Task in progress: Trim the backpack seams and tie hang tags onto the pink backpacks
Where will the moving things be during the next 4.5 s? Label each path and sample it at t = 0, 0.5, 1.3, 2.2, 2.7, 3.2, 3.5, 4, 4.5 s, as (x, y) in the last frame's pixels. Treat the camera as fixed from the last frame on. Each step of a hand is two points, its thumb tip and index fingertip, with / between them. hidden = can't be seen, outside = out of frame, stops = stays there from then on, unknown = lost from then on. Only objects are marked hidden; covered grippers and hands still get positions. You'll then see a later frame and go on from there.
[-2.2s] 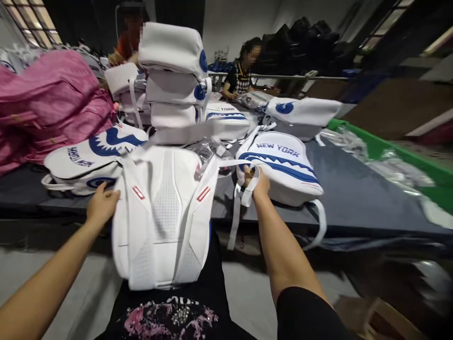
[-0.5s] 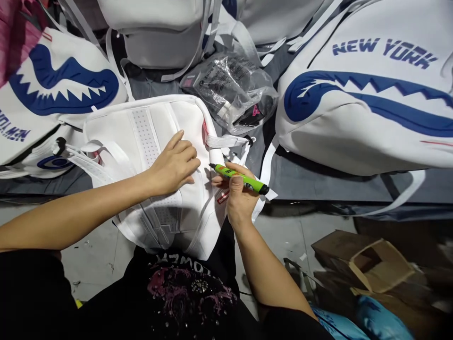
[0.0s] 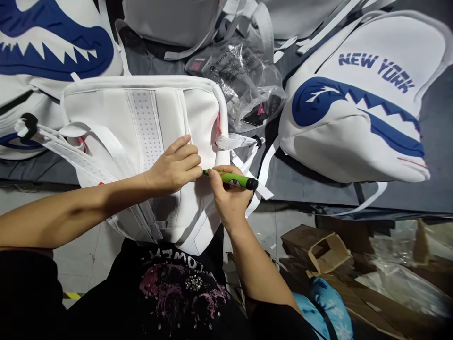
white backpack with blue shark print: (149, 156) (140, 151) (140, 145) (145, 140) (175, 180) (178, 238) (186, 238) (192, 206) (182, 207)
green and black pen-shaped tool: (232, 178) (226, 165) (230, 166) (230, 157) (232, 169) (231, 236) (204, 226) (206, 202) (195, 187)
left hand: (200, 175)/(194, 174) (196, 167)/(192, 175) (196, 168)/(193, 174) (200, 169)/(195, 173) (190, 162)/(196, 152) (179, 225)/(172, 211) (166, 179)/(173, 128) (176, 178)/(206, 140) (180, 169)/(201, 133)
right hand: (211, 170)/(213, 172) (204, 164)/(209, 170) (207, 165)/(211, 168) (205, 159)/(210, 166) (209, 171)/(209, 157) (196, 217)/(181, 209) (187, 223)/(175, 212) (193, 202)/(192, 188) (191, 193)/(183, 183)

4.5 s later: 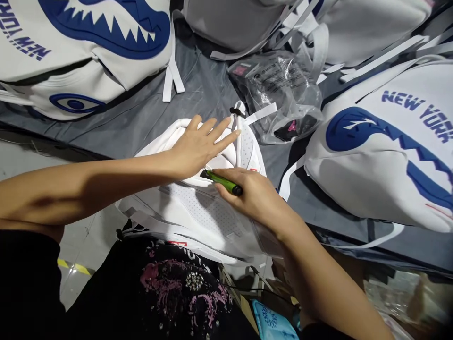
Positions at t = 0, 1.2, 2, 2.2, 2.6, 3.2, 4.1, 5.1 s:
white backpack with blue shark print: (202, 198) (197, 194) (206, 203) (210, 201) (213, 198) (213, 197) (207, 192) (201, 196)
green and black pen-shaped tool: (222, 182) (218, 183) (218, 184) (195, 178) (202, 180) (200, 177) (188, 172) hidden
clear plastic bag of hang tags: (277, 96) (277, 96) (277, 96) (277, 96) (277, 96) (277, 96) (277, 96) (282, 86)
left hand: (209, 162)/(240, 131) (209, 164)/(233, 127) (185, 165)/(215, 121) (178, 165)/(204, 112) (173, 158)/(205, 115) (176, 161)/(206, 115) (170, 156)/(206, 119) (168, 149)/(198, 119)
right hand: (218, 186)/(210, 176) (214, 185)/(207, 178) (210, 184)/(203, 176) (188, 179)/(180, 163) (195, 180)/(188, 169) (195, 178)/(187, 164) (180, 172)/(178, 162) (279, 126)/(292, 121)

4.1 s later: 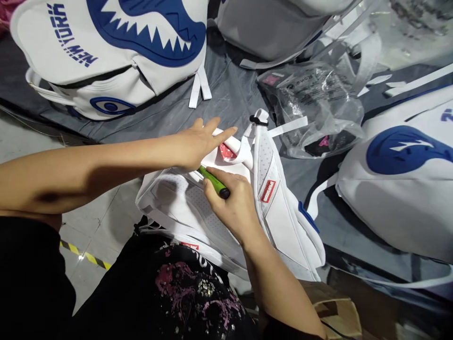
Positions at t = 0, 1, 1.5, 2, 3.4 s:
white backpack with blue shark print: (230, 203) (223, 206) (224, 203) (227, 202) (217, 213)
green and black pen-shaped tool: (214, 181) hidden hidden (313, 147) (270, 180)
left hand: (195, 163)/(235, 129) (193, 156)/(227, 128) (193, 155)/(228, 128) (195, 156)/(228, 128) (188, 181)/(191, 175)
right hand: (207, 181)/(204, 170) (312, 140)/(326, 136) (283, 141)/(289, 124) (284, 142)/(277, 143) (259, 168)/(247, 171)

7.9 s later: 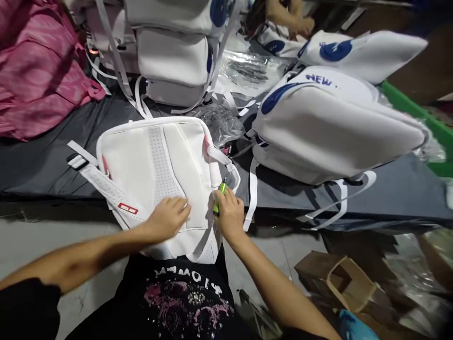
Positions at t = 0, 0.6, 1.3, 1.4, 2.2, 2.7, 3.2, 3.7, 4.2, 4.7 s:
white backpack with blue shark print: (159, 184) (173, 178) (175, 172) (176, 170) (156, 160) (152, 159) (153, 155) (154, 158) (160, 169) (166, 256)
green and black pen-shaped tool: (220, 197) (218, 202) (220, 203) (230, 198) (221, 180) (219, 178) (219, 173) (221, 176) (219, 180) (218, 231)
left hand: (187, 214)/(189, 205) (195, 165)/(182, 156) (195, 165)/(185, 155) (199, 177)/(192, 170) (196, 172)/(195, 181) (197, 174)/(194, 180) (196, 172)/(196, 180) (198, 176)/(197, 178) (187, 176)/(188, 167) (188, 211)/(179, 201)
right hand: (219, 202)/(217, 193) (212, 203)/(213, 197) (214, 202)/(215, 196) (220, 200)/(222, 192) (205, 171)/(208, 178) (205, 167)/(208, 176) (205, 165)/(208, 176) (206, 167)/(209, 176) (205, 174)/(208, 182) (193, 218)/(191, 200)

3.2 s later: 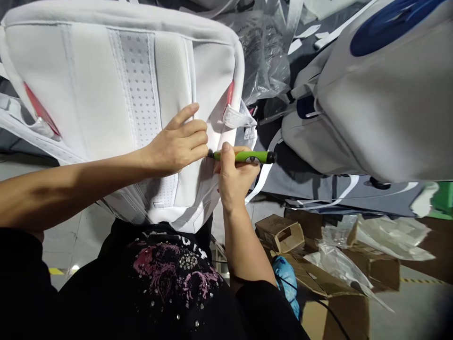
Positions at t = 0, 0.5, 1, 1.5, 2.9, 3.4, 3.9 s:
white backpack with blue shark print: (131, 113) (132, 121) (146, 135) (176, 244) (176, 192) (178, 188) (175, 190)
green and black pen-shaped tool: (243, 156) (244, 162) (237, 166) (254, 309) (197, 178) (199, 180) (198, 175)
left hand: (205, 148)/(201, 156) (207, 153)/(203, 153) (189, 147)/(192, 133) (192, 227)/(177, 206) (180, 150)/(202, 113) (189, 155)/(211, 111) (178, 146)/(195, 114)
right hand: (224, 141)/(222, 156) (225, 143)/(223, 155) (219, 154)/(219, 164) (204, 260)/(224, 287) (182, 185)/(177, 171) (191, 180)/(180, 170) (187, 178)/(182, 168)

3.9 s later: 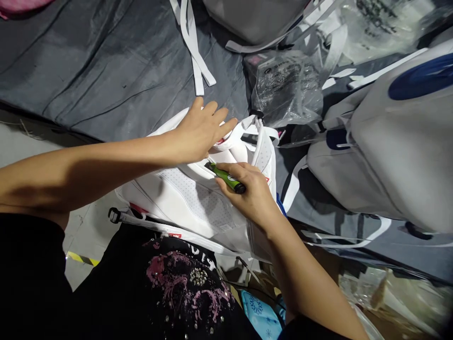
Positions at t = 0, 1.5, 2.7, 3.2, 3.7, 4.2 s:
white backpack with blue shark print: (198, 189) (198, 188) (214, 194) (208, 192) (200, 187) (202, 188)
green and black pen-shaped tool: (226, 178) (220, 174) (198, 166) (198, 168) (197, 166) (195, 163)
left hand: (210, 149)/(233, 123) (210, 146)/(234, 122) (180, 149)/(222, 106) (179, 145)/(210, 96) (183, 149)/(210, 95) (180, 143)/(207, 102)
right hand: (216, 178)/(212, 168) (213, 175)/(205, 164) (190, 165)/(186, 154) (188, 161)/(185, 155) stops

